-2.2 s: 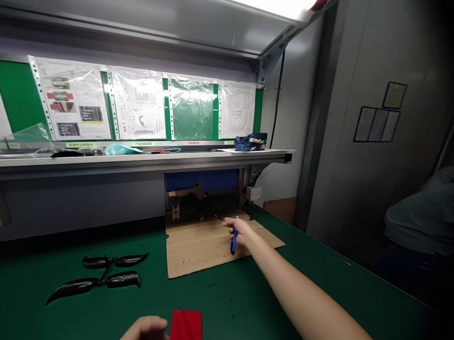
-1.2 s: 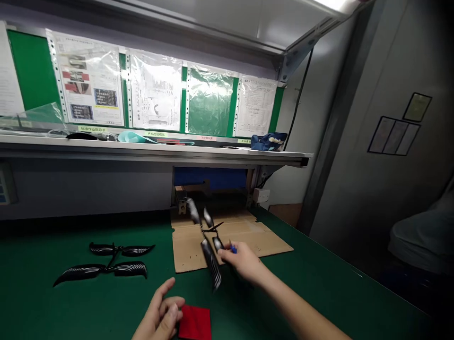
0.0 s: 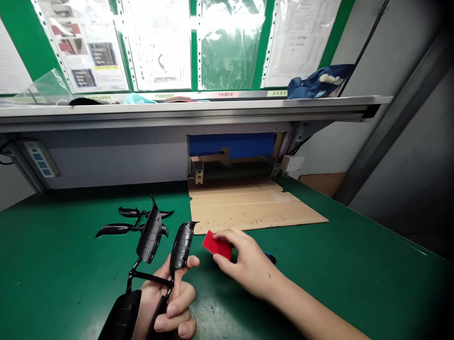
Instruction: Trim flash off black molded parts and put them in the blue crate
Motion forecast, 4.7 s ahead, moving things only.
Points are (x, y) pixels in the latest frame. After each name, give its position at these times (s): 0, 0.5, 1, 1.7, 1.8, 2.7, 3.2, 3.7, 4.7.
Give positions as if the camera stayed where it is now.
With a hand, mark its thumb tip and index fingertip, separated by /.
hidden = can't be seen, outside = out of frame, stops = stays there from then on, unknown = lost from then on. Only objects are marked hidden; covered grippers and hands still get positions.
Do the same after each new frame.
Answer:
red sanding pad: (217, 246) (202, 265) (199, 276) (220, 237) (220, 250) (206, 275) (215, 261) (207, 270) (202, 267)
black sprue with molded parts: (150, 274) (173, 280) (175, 280) (172, 282) (175, 282) (174, 282) (163, 275) (196, 313) (186, 250)
left hand: (175, 258)/(200, 257) (188, 268)/(182, 300) (191, 274)/(181, 301) (184, 263)/(200, 271) (186, 269)/(200, 271) (188, 270)/(194, 285) (174, 254)/(190, 245) (199, 310)/(200, 266) (179, 252)/(176, 270)
right hand: (219, 253)/(214, 241) (207, 283)/(193, 262) (205, 284)/(189, 267) (226, 245)/(214, 231) (227, 246)/(214, 235) (217, 273)/(195, 273) (222, 267)/(207, 260) (208, 323)/(209, 297) (215, 247)/(216, 237)

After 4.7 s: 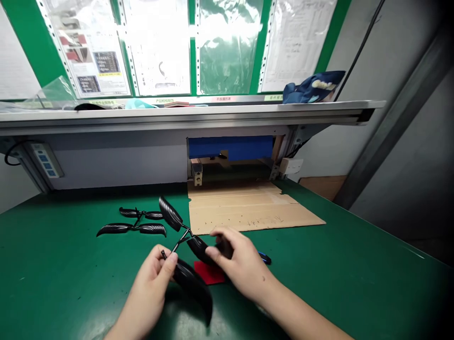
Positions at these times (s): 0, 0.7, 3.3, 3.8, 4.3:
blue utility knife: (264, 258) (264, 258) (264, 258) (232, 242) (222, 242)
black sprue with molded parts: (182, 247) (172, 249) hidden hidden hidden
pair of curved black molded parts: hidden hidden (192, 271) (150, 256) (170, 283)
pair of curved black molded parts: hidden (194, 302) hidden (204, 306) (204, 306)
left hand: (175, 248)/(172, 265) (160, 238)/(157, 256) (202, 290)/(214, 274) (154, 243)/(160, 234) (176, 254)/(189, 268)
right hand: (210, 245)/(212, 235) (198, 335)/(195, 285) unknown

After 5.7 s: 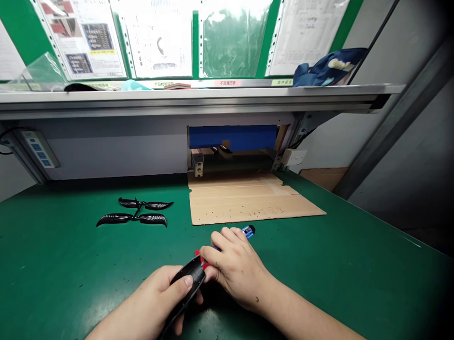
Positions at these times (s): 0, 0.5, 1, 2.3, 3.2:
blue utility knife: (245, 233) (238, 237) (247, 236) (225, 281) (254, 235)
pair of curved black molded parts: (186, 286) (187, 288) (188, 283) (183, 274) (187, 272)
left hand: (198, 273)/(203, 295) (197, 272)/(201, 298) (200, 270)/(205, 293) (189, 258)/(188, 287) (192, 262)/(202, 266)
right hand: (203, 275)/(206, 259) (210, 282)/(205, 260) (203, 277)/(208, 260) (201, 288)/(202, 282) (201, 261)/(216, 259)

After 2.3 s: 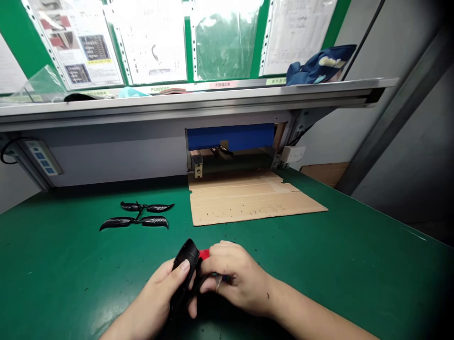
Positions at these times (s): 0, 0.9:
blue utility knife: (223, 279) (252, 233)
left hand: (189, 258)/(189, 287) (192, 262)/(202, 266)
right hand: (200, 286)/(202, 281) (202, 260)/(217, 258)

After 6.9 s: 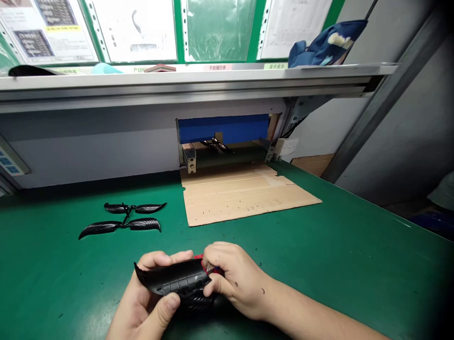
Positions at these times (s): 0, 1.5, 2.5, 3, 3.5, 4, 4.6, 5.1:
blue utility knife: (211, 268) (222, 269) (241, 243) (245, 246) (247, 249) (244, 250) (245, 247) (208, 275)
pair of curved black molded parts: hidden (187, 298) (169, 271) (168, 272) (169, 276) stops
right hand: (205, 291)/(212, 278) (213, 277)/(202, 280) (202, 294)/(198, 262) (203, 295)/(205, 272) (197, 279)/(211, 279) (201, 287)/(211, 280) (197, 275)/(211, 276) (200, 294)/(218, 285)

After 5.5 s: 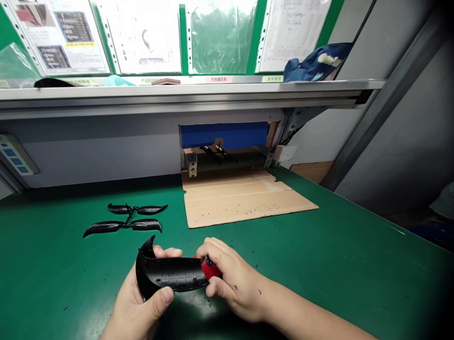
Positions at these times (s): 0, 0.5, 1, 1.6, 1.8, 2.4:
blue utility knife: (209, 262) (208, 263) (207, 264) (220, 261) (218, 284) (224, 278)
right hand: (209, 291)/(201, 269) (209, 286)/(211, 284) (210, 290)/(197, 271) (201, 278)/(206, 263) (202, 287)/(202, 278) (199, 289)/(218, 279)

